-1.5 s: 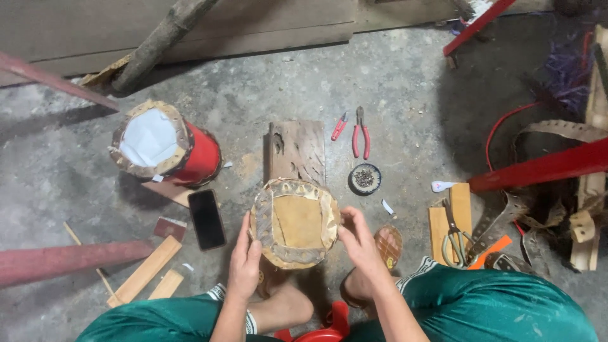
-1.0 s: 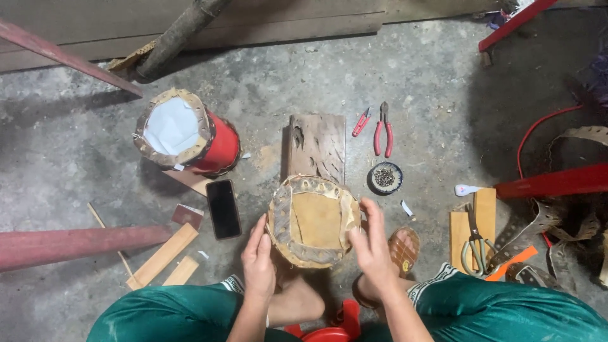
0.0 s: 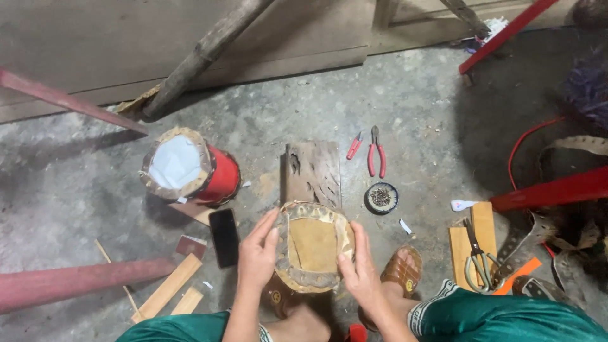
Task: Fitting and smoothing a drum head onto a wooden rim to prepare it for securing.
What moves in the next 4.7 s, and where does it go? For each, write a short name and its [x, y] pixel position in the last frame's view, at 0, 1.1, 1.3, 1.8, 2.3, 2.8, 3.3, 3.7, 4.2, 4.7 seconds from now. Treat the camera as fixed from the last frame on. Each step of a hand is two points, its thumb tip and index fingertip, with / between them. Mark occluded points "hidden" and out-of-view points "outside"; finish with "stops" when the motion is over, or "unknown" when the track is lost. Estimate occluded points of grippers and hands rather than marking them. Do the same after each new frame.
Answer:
left hand: [276, 231]/[275, 211] [330, 219]/[326, 203] [333, 222]/[327, 204] [347, 228]/[341, 213] [337, 236]/[340, 213] [283, 230]/[273, 201] [280, 260]/[265, 227] [300, 289]/[267, 228] [302, 288]/[267, 228] [281, 270]/[267, 229]
right hand: [339, 252]/[343, 225] [338, 253]/[344, 222] [339, 253]/[344, 221] [338, 254]/[346, 221] [329, 243]/[338, 214] [356, 239]/[352, 222] [342, 259]/[346, 230] [338, 280]/[348, 233] [332, 289]/[346, 235] [335, 284]/[347, 234]

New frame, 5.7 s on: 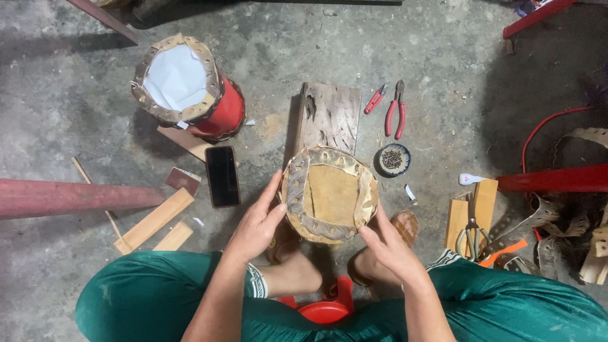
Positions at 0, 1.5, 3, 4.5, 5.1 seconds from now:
orange drum with tan hide heads: [330, 195] [326, 197] [313, 209] [333, 212] [334, 212]
left hand: [283, 204]/[280, 170] [265, 170]/[274, 153] [284, 170]/[293, 171] [313, 174]/[310, 150] [346, 180]/[354, 163]
right hand: [361, 226]/[371, 188] [385, 199]/[384, 173] [344, 236]/[363, 185] [371, 196]/[369, 171] [360, 197]/[361, 172]

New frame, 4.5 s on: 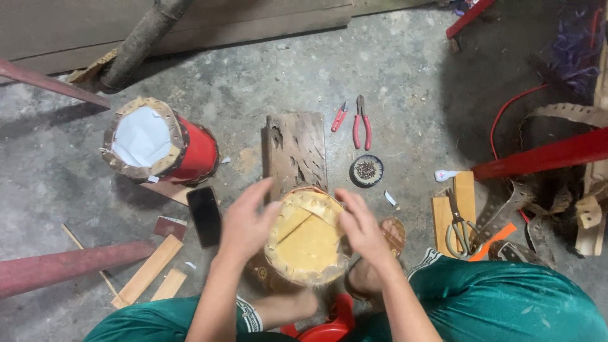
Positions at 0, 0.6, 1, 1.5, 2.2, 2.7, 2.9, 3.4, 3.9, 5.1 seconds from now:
left hand: [278, 204]/[273, 181] [311, 204]/[317, 186] [310, 200]/[318, 185] [272, 228]/[244, 215] [289, 273]/[270, 263] [300, 264]/[273, 256] [298, 264]/[272, 260] [295, 262]/[269, 262] [273, 227]/[256, 210] [267, 224]/[257, 203]
right hand: [341, 213]/[336, 189] [329, 216]/[328, 191] [332, 210]/[331, 195] [342, 235]/[355, 211] [373, 241]/[393, 217] [554, 300]/[596, 299] [589, 324]/outside [461, 266]/[449, 257] [333, 197]/[327, 179] [347, 226]/[348, 199]

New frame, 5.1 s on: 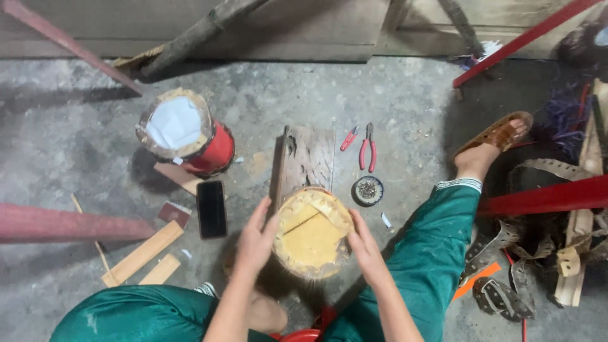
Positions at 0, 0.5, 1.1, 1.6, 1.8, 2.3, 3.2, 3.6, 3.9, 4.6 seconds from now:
left hand: [276, 216]/[268, 198] [278, 223]/[280, 205] [277, 227]/[277, 209] [319, 270]/[269, 238] [312, 267]/[270, 236] [283, 254]/[272, 232] [267, 223]/[275, 202] [274, 220]/[290, 205] [285, 237]/[283, 206] [313, 282]/[281, 223]
right hand: [349, 230]/[351, 208] [343, 235]/[347, 211] [350, 255]/[364, 225] [333, 261]/[355, 232] [331, 261]/[355, 234] [332, 263]/[357, 232] [359, 255]/[362, 229] [345, 248]/[338, 225] [335, 244]/[334, 222] [283, 229]/[276, 214]

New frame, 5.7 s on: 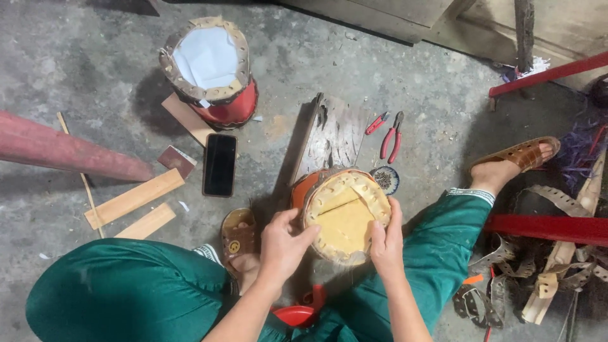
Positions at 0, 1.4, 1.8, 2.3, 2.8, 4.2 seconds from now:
left hand: [317, 228]/[297, 209] [336, 274]/[325, 243] [354, 258]/[351, 259] [330, 217]/[305, 171] [333, 220]/[315, 176] [323, 204]/[311, 171]
right hand: [376, 221]/[387, 199] [369, 266]/[375, 242] [355, 268]/[355, 252] [350, 254]/[354, 269] [355, 249]/[366, 266] [365, 177]/[357, 162]

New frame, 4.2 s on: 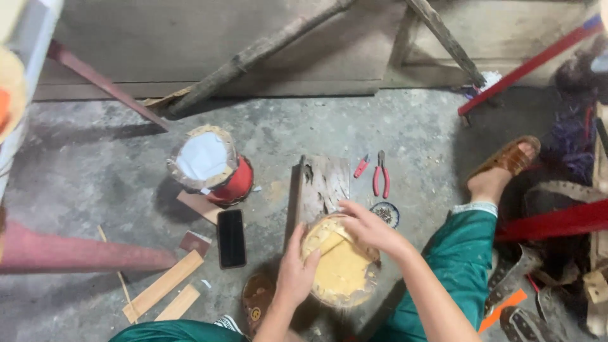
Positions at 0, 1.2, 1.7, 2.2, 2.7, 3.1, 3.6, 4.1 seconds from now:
orange drum with tan hide heads: [338, 258] [326, 248] [326, 248] [326, 248] [337, 259] stops
left hand: [316, 250]/[301, 223] [291, 310]/[271, 297] [301, 319]/[291, 318] [286, 248]/[277, 233] [313, 254]/[305, 231] [312, 247]/[309, 231] [314, 239]/[311, 217] [309, 239]/[296, 217]
right hand: [347, 218]/[340, 206] [447, 265]/[444, 259] [442, 277]/[439, 272] [379, 272]/[380, 247] [372, 252]/[372, 230] [374, 242]/[370, 226] [332, 214]/[325, 212] [349, 212]/[341, 205]

